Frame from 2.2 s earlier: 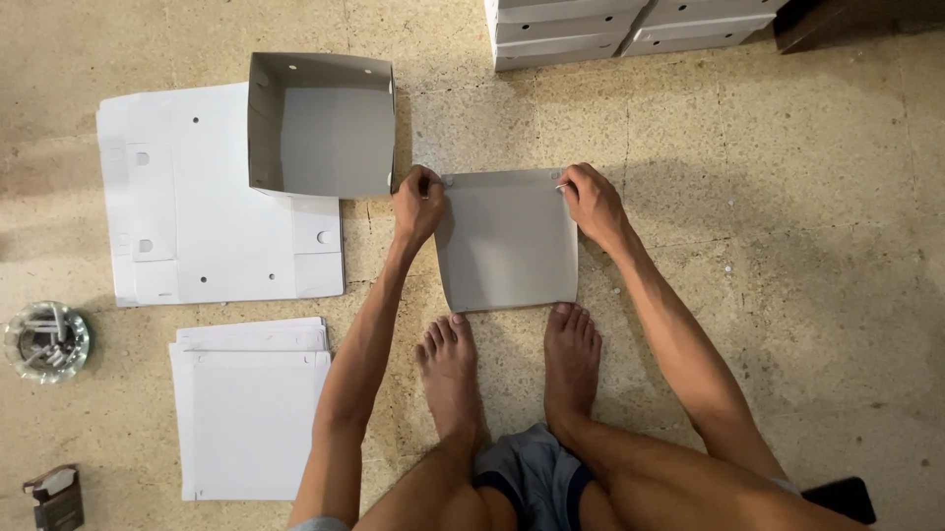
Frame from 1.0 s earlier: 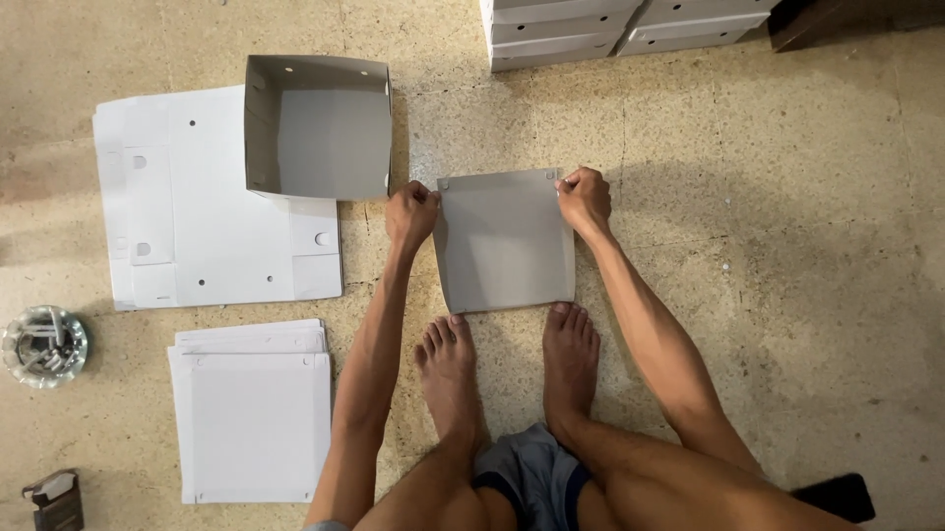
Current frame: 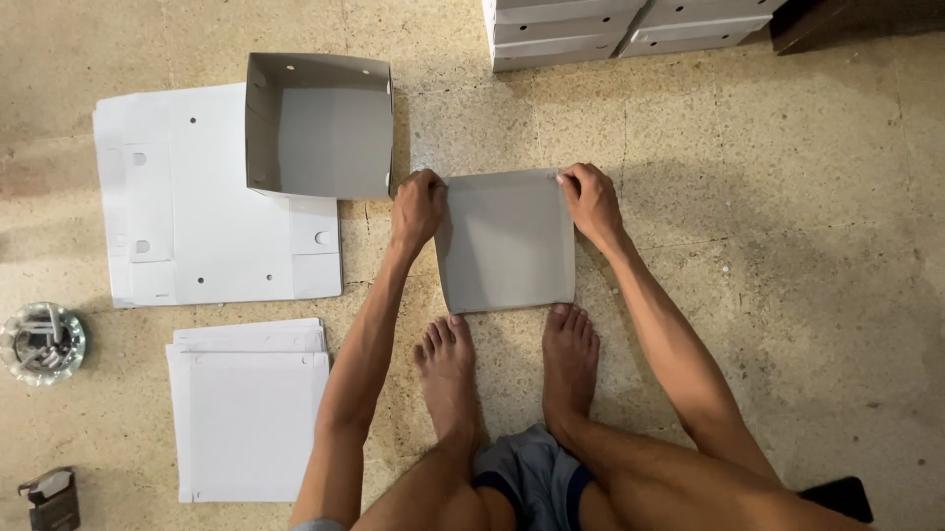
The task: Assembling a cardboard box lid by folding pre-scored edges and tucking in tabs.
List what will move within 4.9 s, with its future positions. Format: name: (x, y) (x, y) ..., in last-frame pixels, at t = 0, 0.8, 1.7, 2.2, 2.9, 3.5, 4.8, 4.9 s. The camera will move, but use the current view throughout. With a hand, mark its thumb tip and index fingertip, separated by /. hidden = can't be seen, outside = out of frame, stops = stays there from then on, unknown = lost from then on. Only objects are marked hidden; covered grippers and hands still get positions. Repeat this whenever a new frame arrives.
left hand: (441, 190)/(441, 188) (458, 196)/(455, 179) (470, 236)/(482, 195) (488, 232)/(493, 198) (490, 231)/(461, 202) (490, 232)/(461, 202) (427, 195)/(431, 193) (430, 195)/(434, 193)
right hand: (564, 174)/(564, 179) (552, 181)/(550, 157) (517, 223)/(519, 190) (499, 234)/(504, 198) (505, 231)/(526, 193) (507, 232)/(526, 194) (466, 184)/(474, 187) (466, 184)/(473, 187)

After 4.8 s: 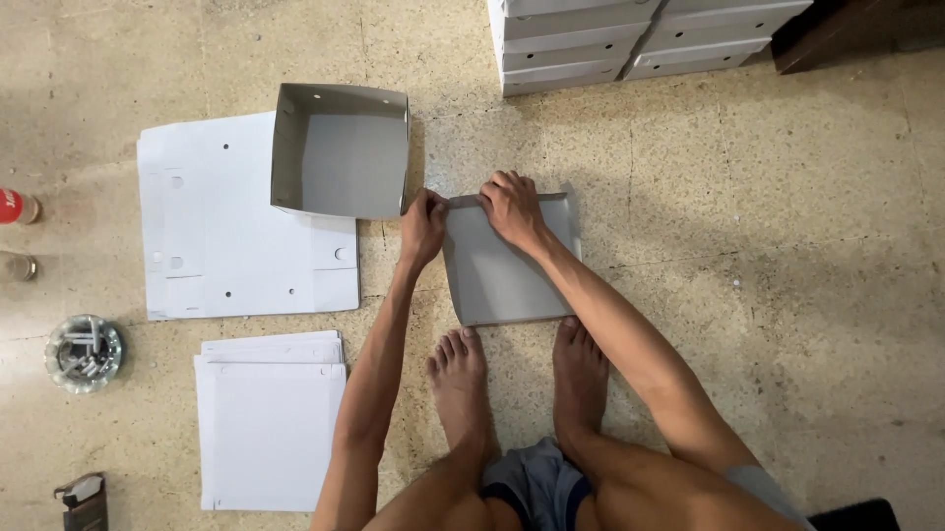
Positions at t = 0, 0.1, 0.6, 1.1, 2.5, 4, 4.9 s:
shallow grey cardboard box lid: (512, 258) (512, 258) (518, 256) (519, 256) (540, 255) (533, 274) (479, 223)
left hand: (440, 207)/(444, 205) (444, 207)/(448, 205) (469, 205)/(474, 202) (468, 204)/(473, 203) (480, 246)/(478, 245) (475, 245)/(485, 221) (488, 165)/(493, 168)
right hand: (478, 196)/(486, 200) (478, 197)/(485, 199) (550, 168)/(547, 155) (577, 194)/(571, 190) (568, 207)/(561, 194) (510, 225)/(493, 213) (536, 206)/(540, 212)

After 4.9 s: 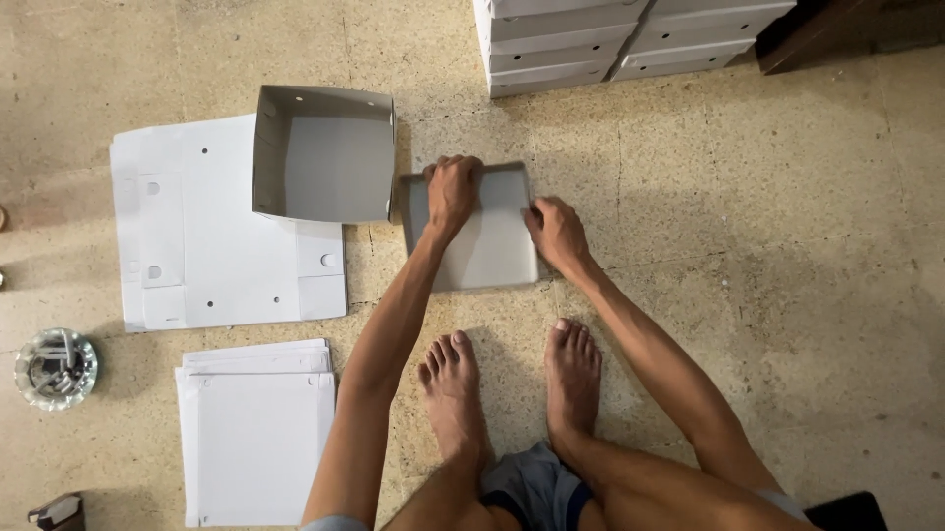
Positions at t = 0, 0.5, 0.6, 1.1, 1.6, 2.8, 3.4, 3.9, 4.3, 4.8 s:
shallow grey cardboard box lid: (470, 229) (487, 219) (498, 221) (515, 204) (507, 205) (492, 202) stops
left hand: (478, 170)/(482, 173) (547, 214)/(561, 216) (560, 226)/(571, 214) (552, 286)/(547, 280) (539, 280)/(537, 281) (522, 277)/(525, 276) stops
right hand: (526, 212)/(530, 217) (564, 247)/(565, 251) (563, 262)/(565, 263) (547, 268)/(554, 282) (547, 270)/(542, 289) (531, 273)/(530, 276) stops

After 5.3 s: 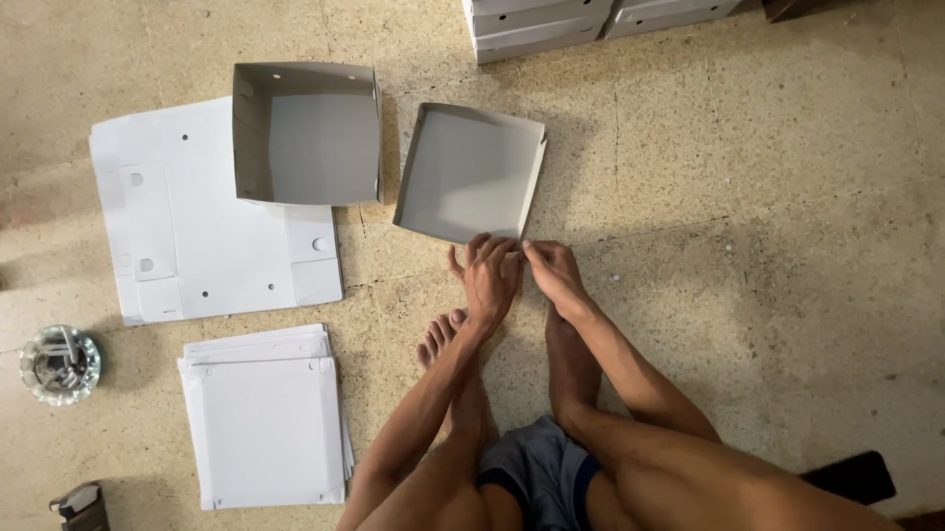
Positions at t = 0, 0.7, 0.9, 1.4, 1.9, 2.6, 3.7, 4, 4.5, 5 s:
shallow grey cardboard box lid: (471, 176) (495, 203) (497, 204) (493, 216) (492, 246) (484, 248) (479, 247) stops
left hand: (520, 257)/(516, 245) (520, 284)/(518, 288) (511, 294)/(513, 291) (509, 302)/(492, 292) (536, 321)/(527, 324) (549, 205)/(546, 206) (542, 212)/(544, 207) stops
right hand: (527, 242)/(524, 265) (542, 239)/(560, 228) (552, 238)/(576, 221) (563, 229)/(582, 213) (564, 228)/(571, 212) (558, 213)/(557, 214) (557, 208)/(550, 214) stops

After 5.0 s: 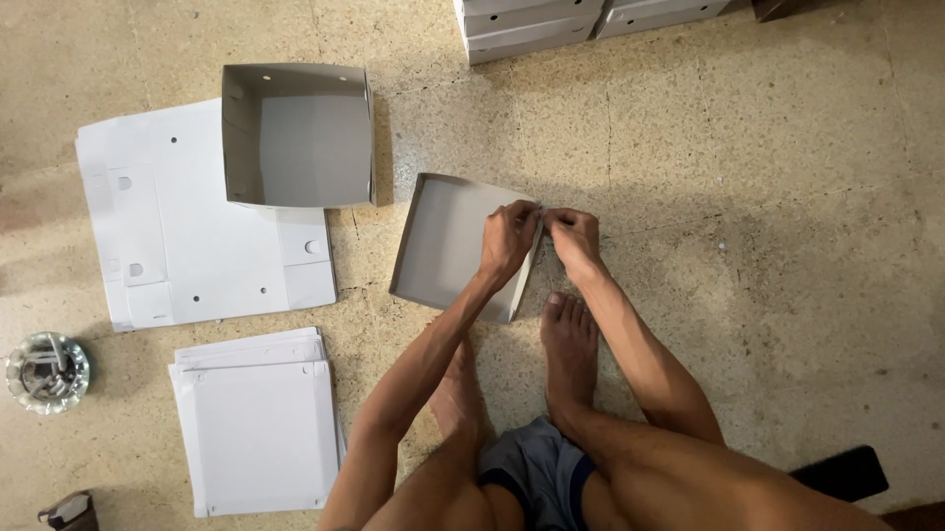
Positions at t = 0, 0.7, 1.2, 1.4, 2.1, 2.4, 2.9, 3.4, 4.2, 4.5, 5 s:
shallow grey cardboard box lid: (467, 248) (463, 245) (462, 246) (461, 240) (490, 215) (489, 215) (484, 212) (487, 209) (509, 189) (479, 192) (484, 193)
left hand: (535, 216)/(537, 214) (532, 219)/(534, 218) (534, 221)/(536, 219) (541, 225)/(539, 219) (522, 279)/(521, 257) (459, 298)/(457, 291) (450, 287)/(446, 269) (453, 286)/(454, 279) (449, 243)/(406, 224) (441, 261)/(415, 238) (434, 259)/(429, 261)
right hand: (549, 215)/(543, 221) (549, 215)/(541, 218) (550, 218)/(538, 213) (551, 226)/(537, 218) (564, 265)/(558, 258) (559, 265)/(556, 262) (552, 262)/(551, 266) (554, 263)/(551, 261) (535, 280)/(534, 270) (527, 271)/(526, 242) (547, 243)/(555, 257)

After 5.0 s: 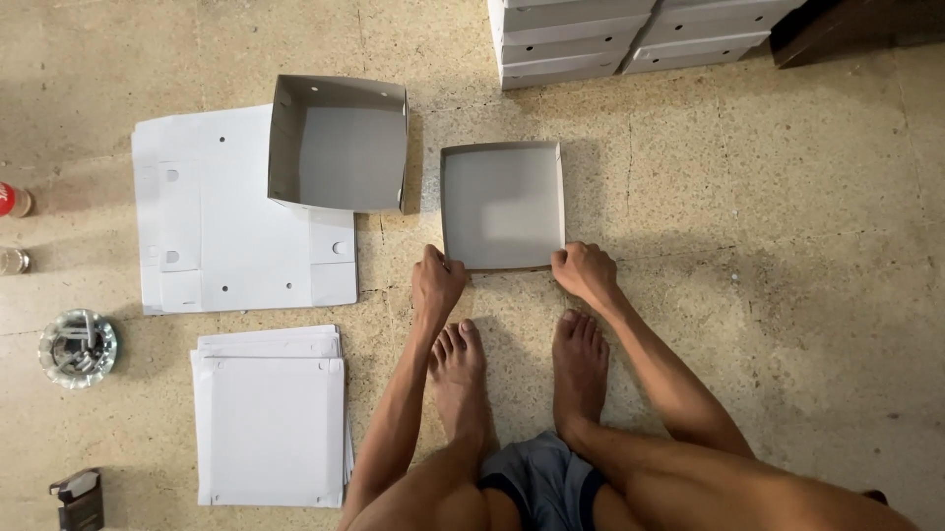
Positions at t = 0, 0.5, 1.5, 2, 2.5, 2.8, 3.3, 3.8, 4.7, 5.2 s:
shallow grey cardboard box lid: (503, 207) (505, 207) (507, 194) (513, 192) (513, 202) (517, 213) (514, 214) (511, 215) (490, 224) (495, 240)
left hand: (451, 265)/(446, 267) (449, 261)/(444, 266) (439, 254)/(413, 232) (476, 239)/(445, 218) (467, 274)/(471, 266) (469, 277)/(470, 277) (466, 279)/(469, 276) (464, 280)/(464, 257) (446, 273)/(429, 254) (450, 300)/(439, 291)
right hand: (560, 259)/(567, 274) (564, 260)/(570, 274) (495, 323)/(493, 317) (588, 212)/(577, 195) (575, 258)/(571, 253) (575, 271)/(571, 267) (571, 271)/(567, 267) (571, 269)/(566, 268) (551, 267)/(565, 274) (553, 285)/(569, 299)

